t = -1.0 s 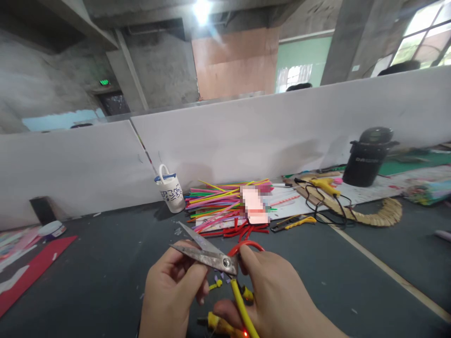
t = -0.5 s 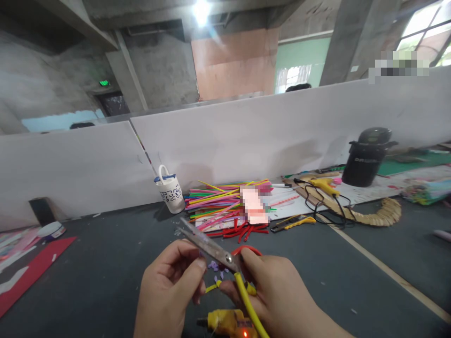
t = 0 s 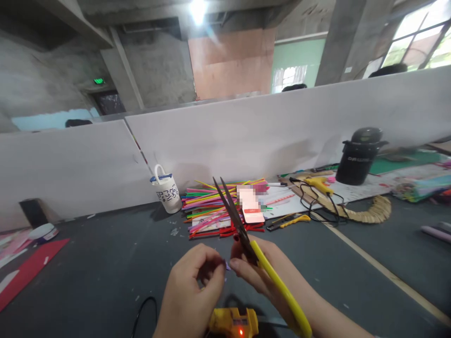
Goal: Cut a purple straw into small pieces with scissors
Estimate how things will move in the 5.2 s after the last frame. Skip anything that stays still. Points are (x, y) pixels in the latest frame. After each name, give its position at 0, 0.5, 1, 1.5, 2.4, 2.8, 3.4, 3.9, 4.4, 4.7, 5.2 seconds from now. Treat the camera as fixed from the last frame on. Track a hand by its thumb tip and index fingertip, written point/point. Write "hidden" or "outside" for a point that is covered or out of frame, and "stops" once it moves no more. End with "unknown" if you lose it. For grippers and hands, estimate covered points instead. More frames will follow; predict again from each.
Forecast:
scissors with red and yellow handles: (248, 244) (241, 252) (245, 243) (247, 247) (253, 242) (257, 233) (246, 228) (268, 255) (263, 262) (260, 267) (268, 262)
left hand: (220, 267)/(224, 277) (220, 273)/(230, 278) (224, 265)/(226, 273) (235, 271)/(232, 275) (232, 266)/(232, 275) (228, 263)/(228, 275) (209, 255)/(210, 264) (213, 267)/(213, 254) (193, 285)/(198, 291) (195, 294)/(200, 302) (204, 275)/(213, 281)
right hand: (232, 265)/(237, 269) (238, 272)/(235, 272) (235, 260)/(235, 264) (231, 265)/(232, 270) (238, 269)/(237, 270) (239, 256)/(234, 257) (249, 242)/(247, 241) (275, 265)/(274, 255) unknown

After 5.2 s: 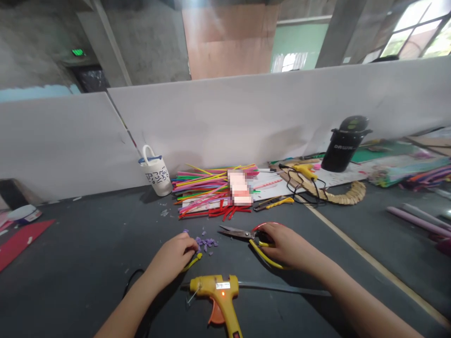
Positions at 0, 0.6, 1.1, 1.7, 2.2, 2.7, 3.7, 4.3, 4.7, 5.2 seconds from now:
scissors with red and yellow handles: (252, 238) (254, 237) (262, 230) (262, 228) (222, 228) (220, 233) (224, 227) (216, 244) stops
small purple straw piece: hidden hidden (181, 241) (191, 247) (205, 256) (209, 257) (193, 217) (188, 223) stops
left hand: (192, 249)/(200, 255) (190, 243)/(197, 246) (176, 243)/(180, 245) (177, 241)/(177, 243) (207, 257)/(200, 245) (212, 258)/(208, 255) (197, 218)/(194, 219) (195, 224)/(188, 227) stops
right hand: (263, 244)/(256, 235) (264, 244)/(257, 235) (267, 239)/(263, 230) (256, 236)/(256, 234) (205, 253)/(213, 242) (213, 257)/(213, 247) (207, 259)/(220, 234) (199, 271)/(219, 250) (202, 274)/(219, 255) (203, 275)/(219, 255)

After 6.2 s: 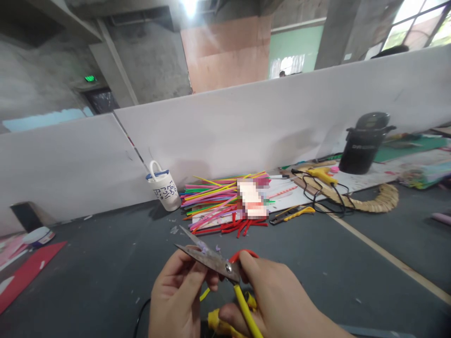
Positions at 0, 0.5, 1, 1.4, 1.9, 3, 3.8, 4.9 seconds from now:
scissors with red and yellow handles: (233, 274) (233, 273) (239, 263) (252, 247) (247, 252) (234, 269) (233, 273) (233, 275)
small purple straw piece: (204, 250) (203, 247) (211, 254) (238, 274) (239, 276) (202, 251) stops
left hand: (211, 260)/(206, 253) (210, 256)/(206, 253) (218, 257)/(216, 258) (242, 271)/(240, 281) (245, 276)/(242, 277) (207, 260)/(203, 256) (206, 258)/(208, 261) (208, 260)/(208, 262)
right hand: (224, 311)/(237, 283) (222, 292)/(240, 287) (232, 286)/(239, 279) (243, 268)/(244, 271) (246, 277)/(246, 274) (221, 302)/(239, 275) (221, 303)/(240, 282) (221, 311)/(240, 289)

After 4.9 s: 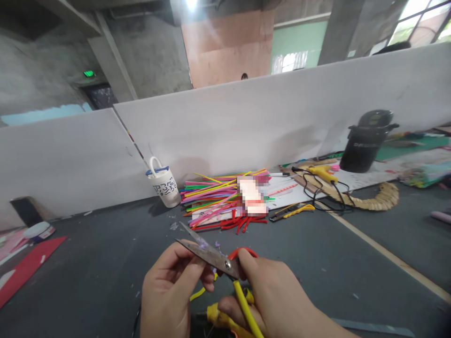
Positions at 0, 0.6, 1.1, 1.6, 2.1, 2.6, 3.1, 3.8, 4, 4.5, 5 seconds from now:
scissors with red and yellow handles: (232, 270) (232, 270) (239, 260) (255, 244) (247, 249) (248, 246) (233, 267) (232, 269) (232, 269) (236, 264) (233, 266)
small purple straw piece: (203, 247) (203, 247) (210, 250) (237, 272) (237, 272) (215, 249) (204, 247) stops
left hand: (208, 254)/(208, 257) (207, 254)/(204, 252) (214, 251)/(213, 253) (244, 273)/(241, 283) (240, 272)/(238, 279) (221, 251)/(216, 255) (209, 254)/(203, 251) (210, 252)/(207, 253) (210, 252)/(209, 255) (209, 248)/(208, 252) (212, 255)/(209, 254)
right hand: (220, 305)/(239, 284) (221, 290)/(235, 285) (227, 276)/(237, 278) (239, 269)/(242, 273) (243, 268)/(244, 271) (228, 272)/(241, 260) (218, 302)/(238, 274) (216, 303)/(239, 278) (217, 305)/(239, 281) (222, 296)/(240, 277) (219, 299)/(237, 274)

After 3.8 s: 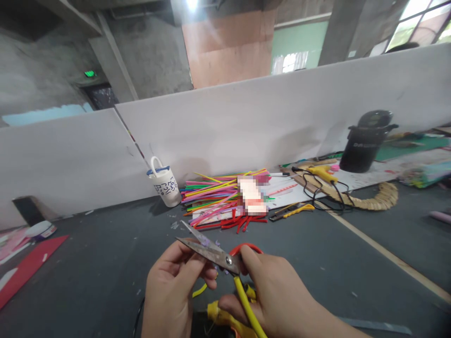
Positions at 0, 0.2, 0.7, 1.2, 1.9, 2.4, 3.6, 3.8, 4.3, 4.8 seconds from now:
scissors with red and yellow handles: (233, 267) (233, 267) (236, 262) (233, 264) (240, 256) (254, 240) (234, 260) (234, 263) (232, 266) (232, 267)
small purple straw piece: (205, 244) (204, 244) (206, 242) (205, 241) (208, 248) (239, 275) (207, 235) (206, 240) stops
left hand: (211, 249)/(208, 251) (211, 249)/(210, 252) (210, 246)/(209, 250) (212, 252)/(209, 251) (214, 249)/(211, 253) (245, 273)/(243, 284) (209, 250)/(207, 249) (210, 253)/(204, 251) (211, 251)/(206, 249) (210, 249)/(209, 252)
right hand: (217, 300)/(239, 276) (217, 302)/(239, 278) (222, 293)/(240, 275) (219, 296)/(237, 272) (227, 267)/(243, 275) (236, 266)/(239, 269) (221, 297)/(237, 268) (220, 294)/(237, 266) (217, 296)/(236, 271) (221, 298)/(239, 275)

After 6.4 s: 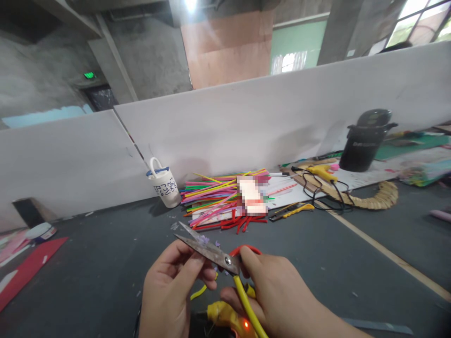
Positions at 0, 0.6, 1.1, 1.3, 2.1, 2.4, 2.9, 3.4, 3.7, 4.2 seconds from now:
scissors with red and yellow handles: (233, 267) (254, 239) (251, 241) (250, 243) (255, 238) (237, 254) (254, 238) (256, 227) (248, 240) (254, 249)
small purple straw piece: (203, 241) (237, 271) (237, 275) (239, 278) (225, 259) (207, 246) (223, 256) (231, 263) (233, 262) (236, 275)
left hand: (209, 249)/(209, 251) (242, 272)/(238, 280) (245, 276)/(240, 286) (244, 273)/(241, 286) (233, 260)/(226, 266) (214, 249)/(209, 253) (223, 261)/(225, 272) (230, 269)/(236, 282) (229, 273)/(237, 281) (238, 274)/(240, 284)
right hand: (219, 293)/(239, 277) (238, 269)/(240, 275) (239, 271)/(237, 270) (241, 272)/(238, 271) (242, 258)/(248, 263) (225, 295)/(237, 267) (235, 259)/(239, 261) (238, 243)/(247, 256) (237, 266)/(240, 268) (240, 274)/(240, 276)

